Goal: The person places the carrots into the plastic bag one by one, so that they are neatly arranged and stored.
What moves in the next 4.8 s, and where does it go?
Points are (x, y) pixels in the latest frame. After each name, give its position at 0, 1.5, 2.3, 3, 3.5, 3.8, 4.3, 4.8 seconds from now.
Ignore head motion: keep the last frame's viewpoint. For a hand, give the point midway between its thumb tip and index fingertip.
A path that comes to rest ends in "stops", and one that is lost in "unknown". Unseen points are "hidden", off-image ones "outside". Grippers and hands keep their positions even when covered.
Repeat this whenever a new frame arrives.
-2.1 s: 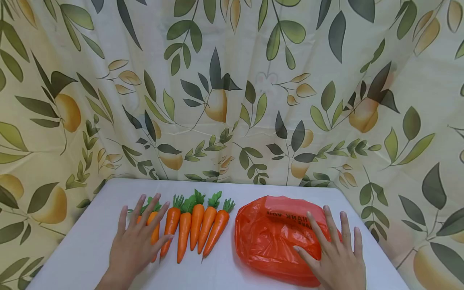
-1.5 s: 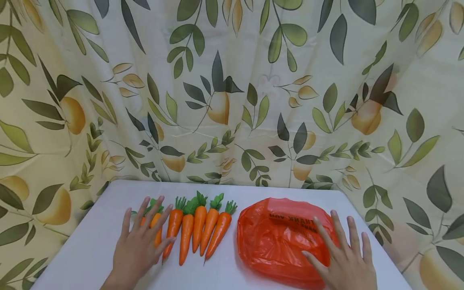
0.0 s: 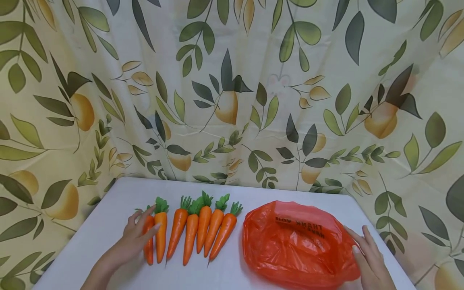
orange toy carrot with dark leaves: (149, 238) (149, 237) (159, 228) (183, 218) (200, 221) (206, 221) (216, 220) (235, 219)
left hand: (167, 216) (165, 226) (175, 217) (199, 209) (215, 210) (221, 211) (231, 211) (251, 210)
right hand: (354, 236) (336, 254) (335, 255) (338, 253) (343, 250) (342, 250) (341, 249) (338, 248)

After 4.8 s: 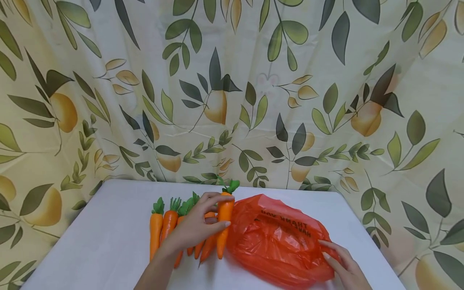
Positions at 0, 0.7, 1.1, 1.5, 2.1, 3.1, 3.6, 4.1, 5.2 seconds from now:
orange toy carrot with dark leaves: (224, 220) (269, 239) (274, 245) (282, 246) (296, 247) (295, 246) (292, 251) stops
left hand: (241, 210) (286, 226) (291, 234) (299, 236) (312, 238) (312, 237) (307, 242) (307, 245) (294, 238)
right hand: (326, 244) (326, 246) (325, 246) (323, 246) (320, 249) (317, 250) stops

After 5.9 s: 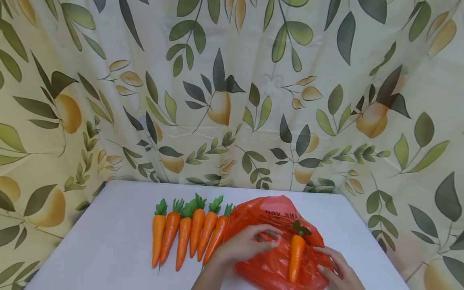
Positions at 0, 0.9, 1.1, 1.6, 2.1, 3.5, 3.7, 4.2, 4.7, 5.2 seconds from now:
light orange toy carrot: (158, 236) (158, 236) (158, 236) (158, 236) (158, 236) (157, 236) (155, 236) (153, 227) (170, 225) (195, 228)
left hand: (288, 239) (224, 219) (207, 215) (172, 213) (159, 219) (172, 227) (170, 225) (167, 215) (184, 212) (211, 215)

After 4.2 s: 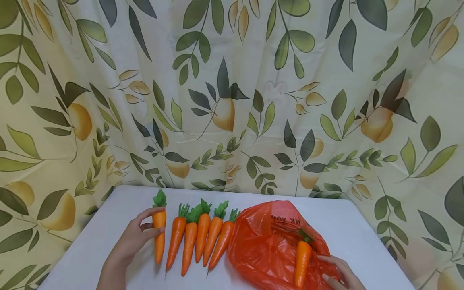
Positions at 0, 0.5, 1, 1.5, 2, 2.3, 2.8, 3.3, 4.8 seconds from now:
light orange toy carrot: (160, 230) (176, 228) (200, 232) (223, 240) (248, 242) (264, 245) (281, 254) (292, 259) (290, 250)
left hand: (173, 219) (190, 216) (216, 220) (241, 227) (267, 228) (283, 233) (300, 242) (309, 249) (305, 239)

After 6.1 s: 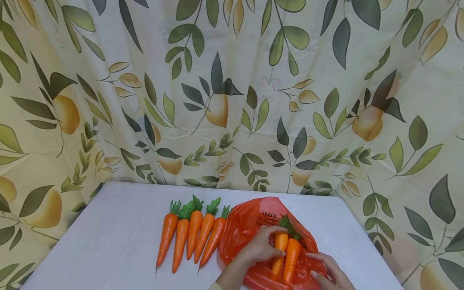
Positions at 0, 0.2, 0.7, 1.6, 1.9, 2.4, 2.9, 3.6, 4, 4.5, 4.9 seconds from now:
left hand: (293, 243) (293, 244) (293, 244) (285, 236) (280, 230) (264, 221) (251, 218) (223, 210) (205, 214) (183, 214) (173, 219)

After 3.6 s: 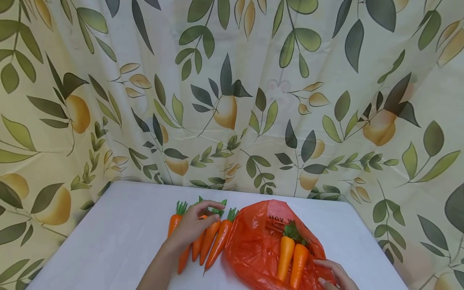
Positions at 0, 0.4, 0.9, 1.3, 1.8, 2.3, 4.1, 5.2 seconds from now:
left hand: (230, 212) (212, 216) (189, 215) (180, 219) (182, 222) (187, 226) (188, 223) (198, 215)

